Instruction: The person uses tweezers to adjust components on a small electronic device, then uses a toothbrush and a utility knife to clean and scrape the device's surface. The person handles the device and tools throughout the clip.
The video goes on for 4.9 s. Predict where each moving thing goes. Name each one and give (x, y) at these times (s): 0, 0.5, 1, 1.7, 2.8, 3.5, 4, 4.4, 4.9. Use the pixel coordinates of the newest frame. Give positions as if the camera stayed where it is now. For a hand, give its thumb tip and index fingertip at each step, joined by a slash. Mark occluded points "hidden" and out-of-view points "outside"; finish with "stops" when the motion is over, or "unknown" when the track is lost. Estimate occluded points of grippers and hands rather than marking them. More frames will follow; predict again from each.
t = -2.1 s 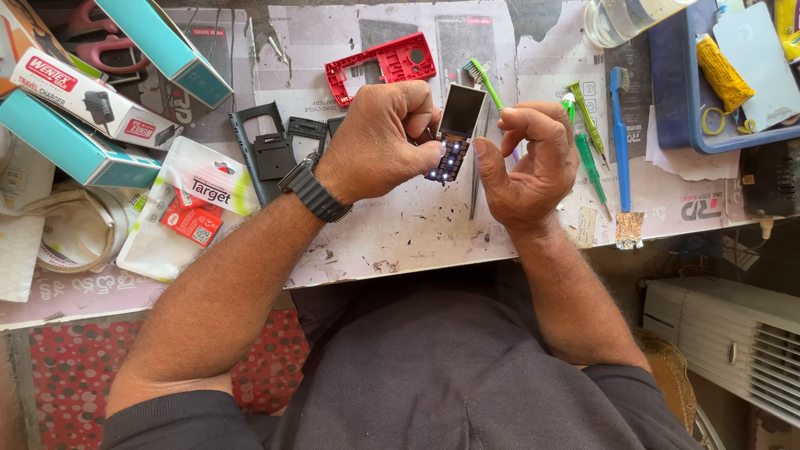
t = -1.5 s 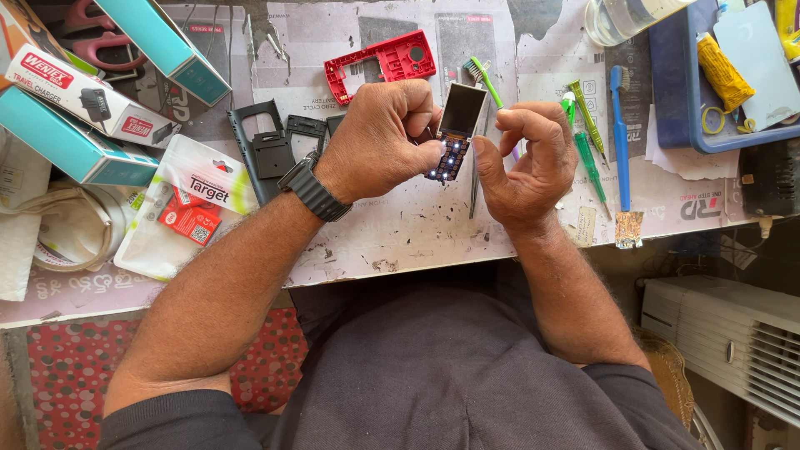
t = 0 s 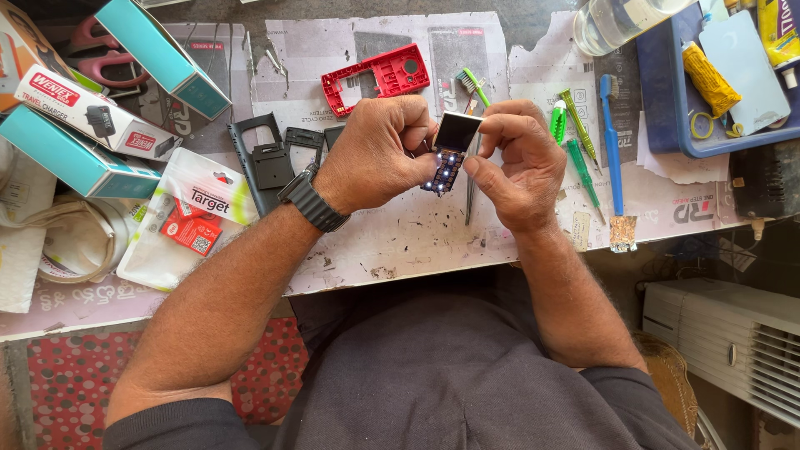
phone circuit board with screen: (449, 154) (454, 157) (457, 162) (455, 163) (436, 152) (438, 142) stops
metal tweezers: (470, 185) (470, 185) (470, 185) (470, 185) (470, 185) (478, 212) (483, 228) (489, 219) (489, 205)
left hand: (441, 158)/(398, 152) (434, 164)/(400, 156) (437, 170)/(407, 163) (434, 174)/(405, 161) (420, 160)/(385, 153) (425, 149)/(386, 144) stops
right hand: (467, 161)/(483, 129) (521, 152)/(469, 117) (571, 116)/(457, 135) (579, 120)/(467, 132) (453, 352)/(455, 291) (468, 184)/(460, 160) (477, 217)/(476, 210) (477, 211)/(483, 204) (474, 194)/(486, 187)

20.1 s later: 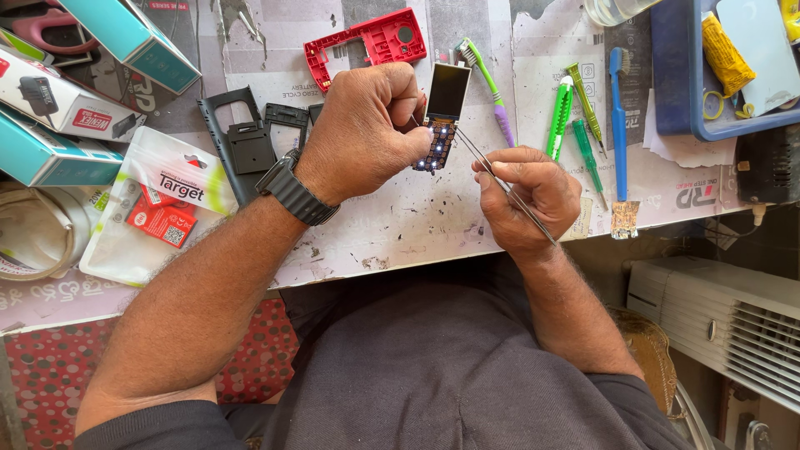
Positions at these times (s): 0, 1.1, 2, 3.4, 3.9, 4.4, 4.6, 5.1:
phone circuit board with screen: (442, 119) (443, 122) (442, 119) (447, 128) (457, 126) (463, 134) (465, 136) (464, 129)
metal tweezers: (505, 186) (493, 191) (501, 206) (496, 185) stops
left hand: (429, 133)/(387, 127) (423, 136)/(387, 130) (422, 130)/(385, 124) (424, 134)/(391, 130) (436, 130)/(409, 131) (447, 147)/(412, 137) (446, 148)/(424, 138) (473, 161)/(442, 144)
right hand: (485, 170)/(500, 164) (470, 175)/(490, 173) (471, 186)/(486, 182) (555, 165)/(576, 163) (525, 157)/(534, 165) (485, 149)/(461, 135) (520, 129)/(462, 117) (570, 141)/(457, 109)

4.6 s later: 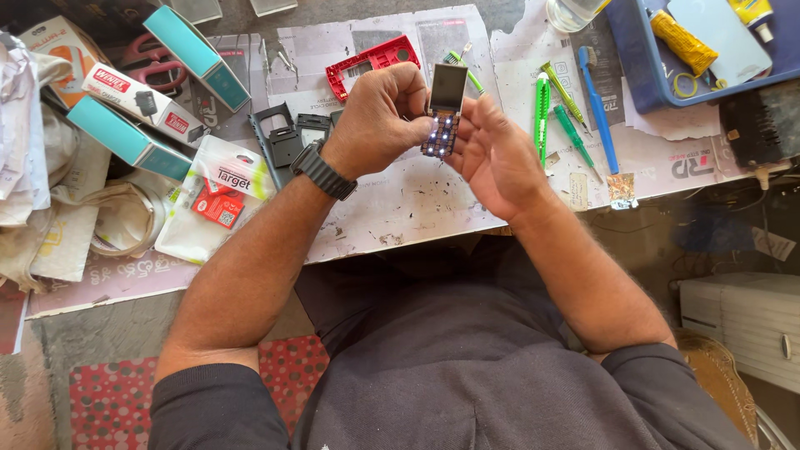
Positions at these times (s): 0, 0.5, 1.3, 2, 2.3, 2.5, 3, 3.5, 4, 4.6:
phone circuit board with screen: (444, 111) (440, 102) (413, 85) (422, 86) (423, 86) (425, 86) (431, 94) (432, 89) (432, 90) (439, 100)
left hand: (430, 123)/(410, 114) (452, 129)/(423, 115) (404, 83)/(408, 83) (402, 75)/(436, 75) (402, 69)/(432, 80) (403, 68)/(428, 83) (413, 74)/(441, 90) (413, 76)/(430, 94) (418, 87)/(427, 90) (448, 128)/(432, 106)
right hand: (484, 96)/(442, 100) (525, 98)/(435, 92) (465, 111)/(473, 84) (478, 56)/(452, 34) (464, 72)/(452, 47) (464, 71)/(453, 52) (458, 69)/(453, 60) (466, 66)/(454, 51) (464, 68)/(456, 52) (471, 50)/(450, 39)

